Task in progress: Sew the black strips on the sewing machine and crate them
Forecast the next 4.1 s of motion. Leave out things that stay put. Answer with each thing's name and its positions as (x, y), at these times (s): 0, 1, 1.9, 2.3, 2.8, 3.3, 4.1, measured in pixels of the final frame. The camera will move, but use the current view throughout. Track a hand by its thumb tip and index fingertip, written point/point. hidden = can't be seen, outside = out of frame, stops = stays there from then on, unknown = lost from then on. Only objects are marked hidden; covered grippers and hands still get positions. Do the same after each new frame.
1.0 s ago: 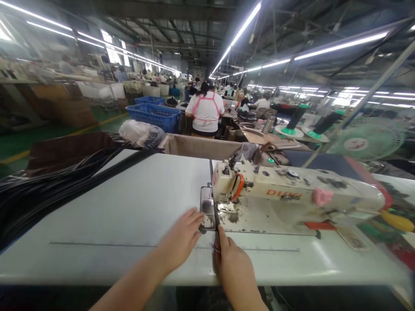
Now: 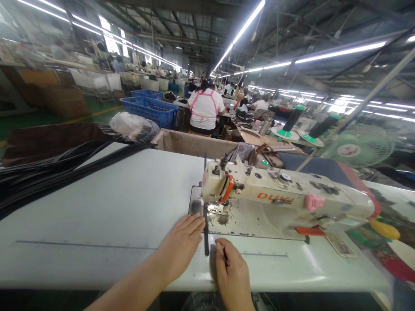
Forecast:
black strip: (206, 216) (207, 160) (208, 160) (198, 162) (187, 164) (180, 174) (194, 183)
left hand: (199, 237)/(207, 223) (198, 223)/(207, 212) (196, 213)/(204, 208) (205, 197)/(211, 194) (198, 202)/(201, 202) (195, 206)/(199, 206) (200, 227)/(204, 218)
right hand: (219, 246)/(214, 244) (219, 249)/(213, 246) (219, 250)/(214, 246) (219, 250)/(214, 246) (219, 250)/(214, 248) (219, 252)/(213, 251) (220, 252)/(214, 252)

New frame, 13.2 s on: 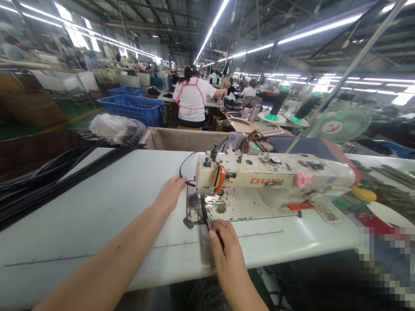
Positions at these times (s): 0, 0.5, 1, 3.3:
black strip: hidden (157, 175) (145, 184) (16, 202)
black strip: (206, 214) (203, 206) (203, 206) (201, 190)
small thread snips: hidden (185, 218) (176, 215) hidden
right hand: (211, 230)/(207, 227) (185, 209)/(180, 223) (176, 209)/(175, 222) (212, 228)/(208, 214)

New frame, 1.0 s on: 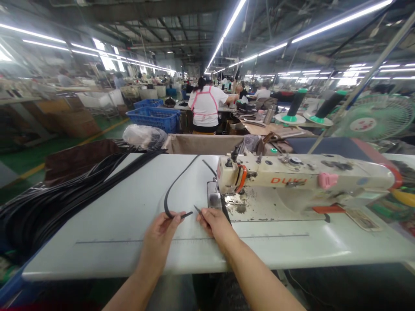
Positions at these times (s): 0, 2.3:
black strip: (172, 184) (78, 197)
black strip: (224, 206) (221, 192)
left hand: (179, 217)/(178, 216) (18, 250)/(24, 242)
right hand: (200, 206)/(199, 219) (232, 227)/(228, 214)

